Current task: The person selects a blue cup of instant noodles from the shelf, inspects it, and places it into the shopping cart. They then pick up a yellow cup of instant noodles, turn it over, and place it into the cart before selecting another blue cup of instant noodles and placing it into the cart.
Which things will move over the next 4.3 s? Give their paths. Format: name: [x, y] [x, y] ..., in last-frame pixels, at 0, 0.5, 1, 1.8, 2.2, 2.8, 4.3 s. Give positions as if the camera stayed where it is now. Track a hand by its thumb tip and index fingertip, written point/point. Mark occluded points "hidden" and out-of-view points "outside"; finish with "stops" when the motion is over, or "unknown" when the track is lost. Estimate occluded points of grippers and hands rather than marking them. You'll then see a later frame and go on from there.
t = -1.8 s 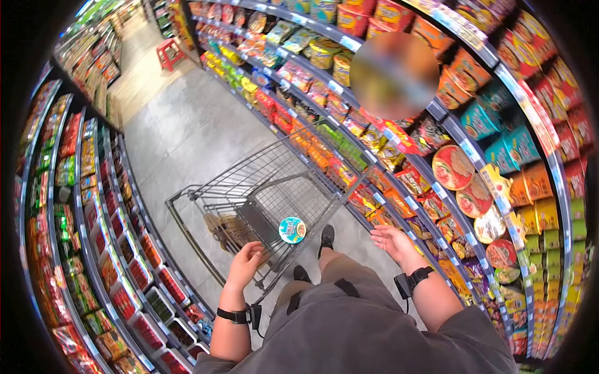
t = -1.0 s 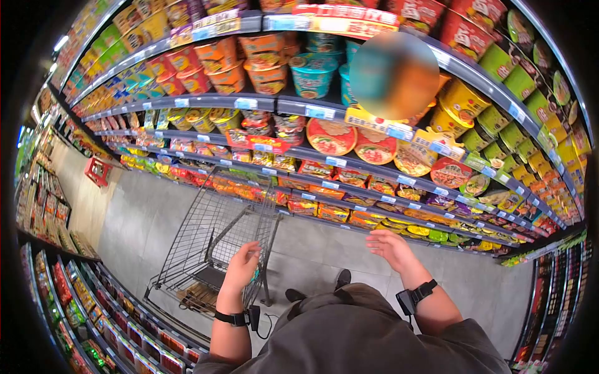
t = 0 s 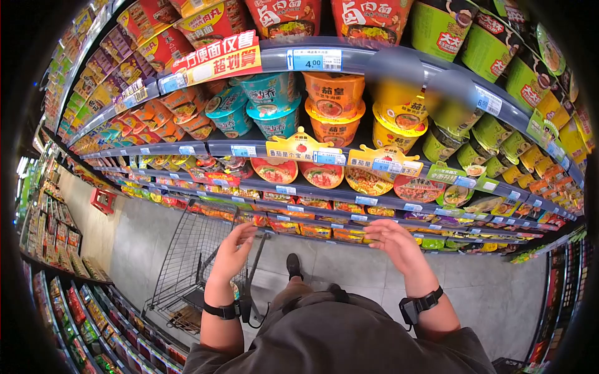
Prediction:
blue instant noodle cup: [270, 91] [270, 91] [270, 91] [253, 99] [253, 124] [273, 241] [146, 346]
left hand: [251, 241]/[252, 224] [226, 159]/[229, 143] [225, 107]/[226, 93] [227, 124]/[227, 97] [217, 169]/[211, 138] [246, 280]/[233, 244] [155, 363]/[144, 349]
right hand: [386, 231]/[374, 223] [339, 181]/[323, 159] [287, 143]/[277, 107] [280, 143]/[268, 110] [306, 192]/[283, 160] [344, 276]/[323, 238] [165, 350]/[160, 332]

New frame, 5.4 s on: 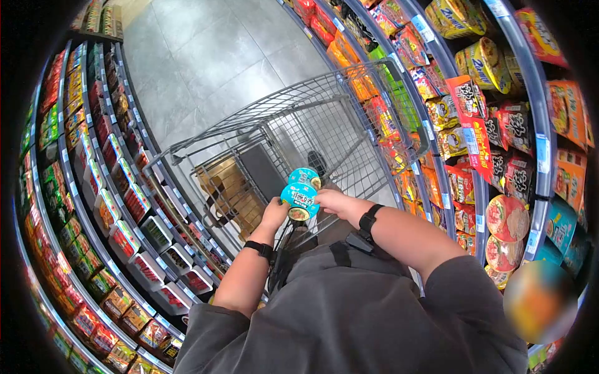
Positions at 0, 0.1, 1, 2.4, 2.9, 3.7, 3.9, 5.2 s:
blue instant noodle cup: [299, 201] [300, 200] [298, 191] [297, 184] stops
orange instant noodle cup: [546, 303] [546, 303] [546, 303] [546, 303] [546, 303] [546, 303] [546, 303] [538, 320]
left hand: [287, 201]/[280, 197] [289, 201]/[281, 198] [279, 193]/[276, 188] [294, 299]/[302, 287] [424, 318]/[433, 308] [484, 319]/[493, 312] [512, 317]/[523, 309] [533, 323]/[549, 313]
right hand: [312, 201]/[309, 201] [311, 201]/[309, 201] [317, 189]/[315, 187] [412, 302]/[409, 295] [439, 328]/[440, 322] [468, 341]/[471, 334] [488, 344]/[494, 335] [511, 355]/[524, 344]

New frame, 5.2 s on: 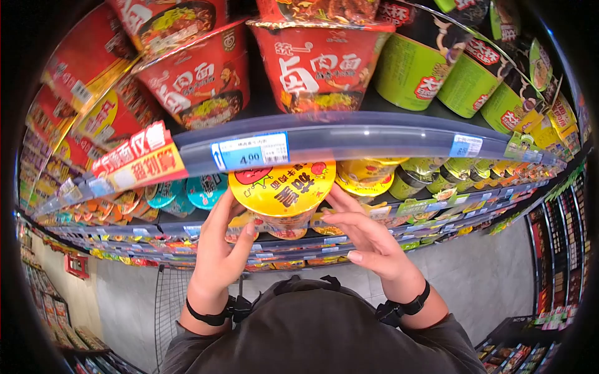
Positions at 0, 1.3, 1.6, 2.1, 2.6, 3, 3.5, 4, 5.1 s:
orange instant noodle cup: [282, 190] outside outside outside outside [201, 365] [211, 357] stops
left hand: [250, 226]/[235, 184] outside outside outside outside [201, 373]/[204, 369] [215, 364]/[220, 365] [212, 366]/[214, 365] outside
right hand: [350, 257]/[324, 219] outside/[278, 372] outside outside outside [196, 359]/[199, 355] [201, 350]/[205, 348] [201, 349]/[204, 347] [256, 365]/[253, 362]

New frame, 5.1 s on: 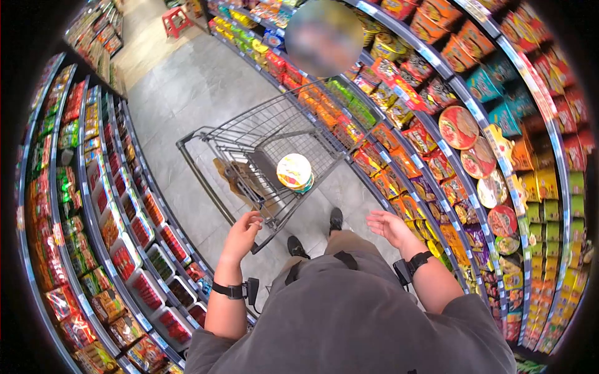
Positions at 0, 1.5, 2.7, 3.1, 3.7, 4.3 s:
yellow instant noodle cup: [548, 184] [548, 184] [548, 184] [548, 190] [550, 197] [530, 229]
left hand: [257, 223]/[258, 214] [479, 236]/[480, 228] [540, 175]/[542, 171] [542, 178]/[545, 174] [540, 196]/[543, 180] [521, 241]/[529, 222]
right hand: [379, 217]/[372, 212] [483, 297]/[481, 291] [548, 213]/[552, 201] [550, 214]/[551, 201] [551, 237]/[551, 222] [531, 257]/[528, 234]

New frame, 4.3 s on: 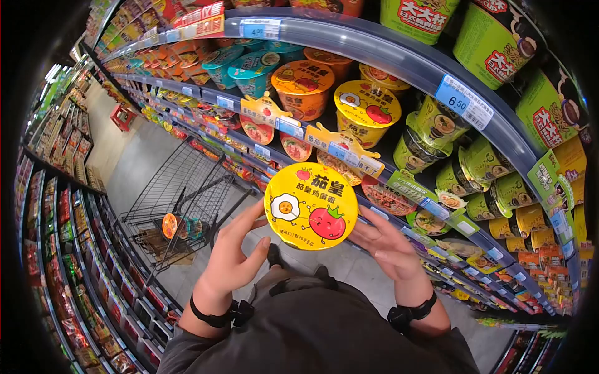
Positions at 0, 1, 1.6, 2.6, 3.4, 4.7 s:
yellow instant noodle cup: [311, 206] [123, 243] [107, 262] [148, 186] [204, 209] [201, 208]
left hand: [266, 240]/[265, 199] [126, 268]/[115, 247] [113, 285]/[106, 270] [141, 193]/[146, 193] [197, 206]/[201, 214] [114, 248]/[116, 244]
right hand: [379, 256]/[361, 208] [143, 253]/[145, 229] [116, 259]/[118, 246] [155, 179]/[159, 177] [204, 204]/[209, 206] [181, 198]/[183, 199]

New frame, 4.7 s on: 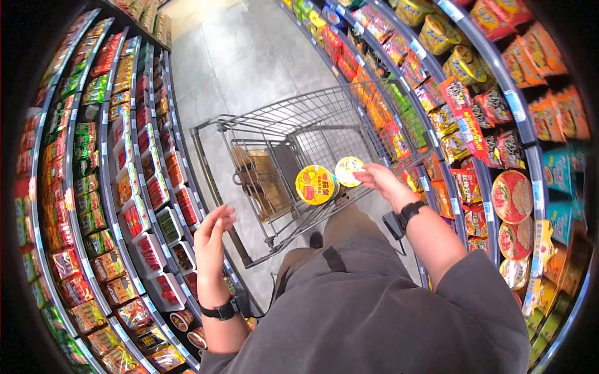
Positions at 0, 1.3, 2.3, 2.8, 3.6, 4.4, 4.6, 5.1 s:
yellow instant noodle cup: [549, 294] [549, 294] [549, 294] [549, 294] [548, 307] [505, 337] [501, 335] [468, 318]
left hand: [220, 219]/[224, 206] [467, 287]/[474, 278] [523, 310]/[532, 301] [545, 298]/[556, 284] [545, 309]/[561, 295] [506, 341]/[520, 331] [501, 339]/[515, 328] [442, 334]/[468, 315]
right hand: [366, 168]/[361, 166] [465, 331]/[466, 324] [503, 346]/[508, 338] [524, 341]/[535, 330] [531, 343]/[541, 332] [486, 366]/[490, 358] [484, 365]/[489, 354] [474, 357]/[478, 333]

